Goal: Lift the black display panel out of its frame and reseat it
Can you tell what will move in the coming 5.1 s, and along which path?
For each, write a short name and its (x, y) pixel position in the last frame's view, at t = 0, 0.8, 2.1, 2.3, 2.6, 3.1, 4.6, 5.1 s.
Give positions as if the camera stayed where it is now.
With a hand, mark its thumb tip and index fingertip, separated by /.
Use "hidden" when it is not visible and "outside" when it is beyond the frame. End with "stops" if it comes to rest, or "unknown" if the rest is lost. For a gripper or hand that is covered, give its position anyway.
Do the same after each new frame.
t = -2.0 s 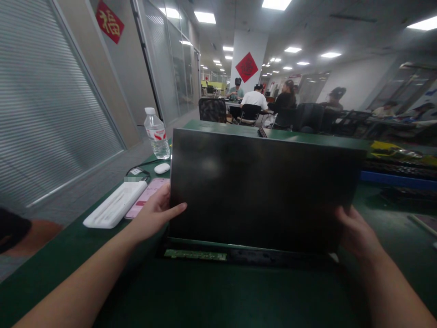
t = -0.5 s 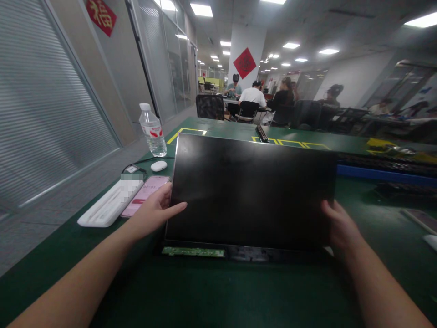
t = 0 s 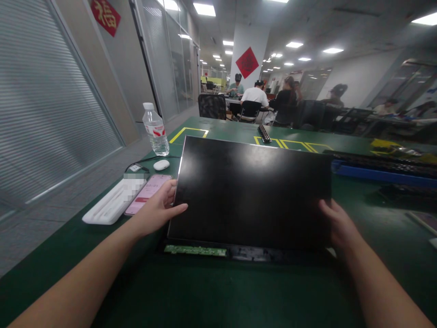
black display panel: (251, 195) (249, 195) (241, 202) (238, 203) (235, 204) (235, 206) (239, 205) (239, 206)
left hand: (192, 205)/(188, 188) (193, 204)/(188, 188) (195, 204)/(187, 191) (193, 206)/(184, 192) (190, 207)/(179, 193) (190, 206)/(184, 192) (190, 208)/(192, 191) (192, 209)/(194, 192)

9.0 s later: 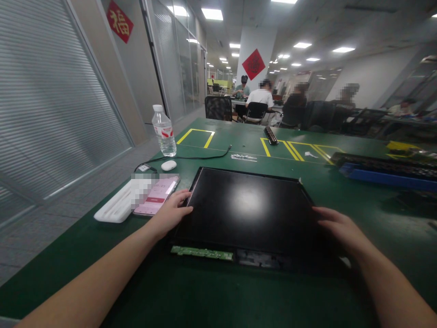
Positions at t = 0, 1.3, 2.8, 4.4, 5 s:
left hand: (196, 208)/(197, 198) (193, 208)/(196, 198) (197, 203)/(195, 191) (200, 201)/(197, 186) (198, 209)/(195, 195)

